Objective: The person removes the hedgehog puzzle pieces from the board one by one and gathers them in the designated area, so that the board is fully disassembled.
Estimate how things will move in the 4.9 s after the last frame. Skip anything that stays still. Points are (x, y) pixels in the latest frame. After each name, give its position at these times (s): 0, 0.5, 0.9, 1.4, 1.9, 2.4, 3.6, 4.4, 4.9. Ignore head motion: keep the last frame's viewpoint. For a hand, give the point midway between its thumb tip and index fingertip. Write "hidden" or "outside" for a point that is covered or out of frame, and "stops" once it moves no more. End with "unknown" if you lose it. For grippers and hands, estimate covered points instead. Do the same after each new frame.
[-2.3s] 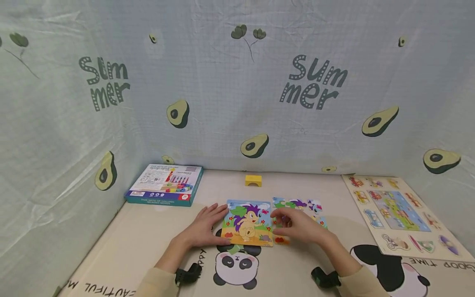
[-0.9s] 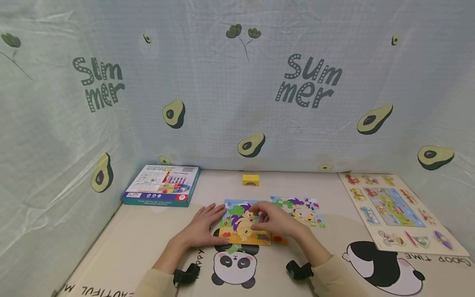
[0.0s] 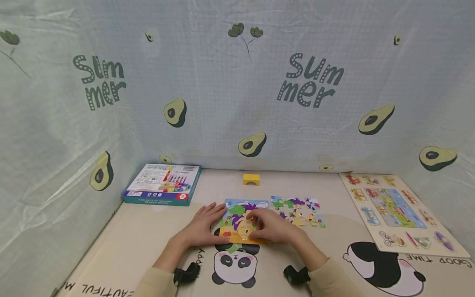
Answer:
puzzle piece with hedgehog belly: (244, 234) (245, 234) (244, 234) (244, 231) (244, 230) (248, 226) (279, 221) (296, 232) (299, 235)
right hand: (244, 227) (244, 232) (244, 233) (245, 228) (246, 226) (250, 219) (281, 215) (296, 227) (299, 232)

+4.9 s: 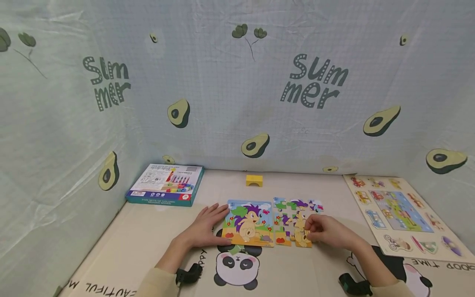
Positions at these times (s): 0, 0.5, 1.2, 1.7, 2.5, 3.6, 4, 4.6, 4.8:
right hand: (302, 234) (302, 235) (303, 240) (304, 241) (304, 239) (274, 219) (260, 223) (257, 231) (257, 232)

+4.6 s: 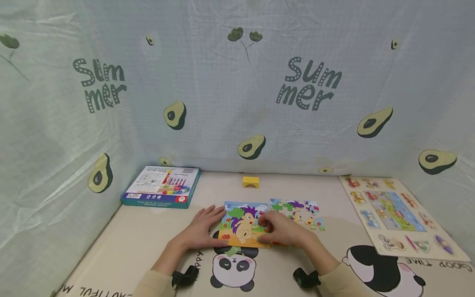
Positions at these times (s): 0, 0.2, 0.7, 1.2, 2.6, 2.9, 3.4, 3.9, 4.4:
corner puzzle piece with gray rock: (260, 238) (260, 238) (261, 238) (261, 237) (279, 226) (290, 227) (309, 230) (319, 237) (321, 242)
right hand: (254, 232) (253, 234) (253, 232) (253, 228) (278, 218) (288, 220) (304, 223) (315, 228) (316, 235)

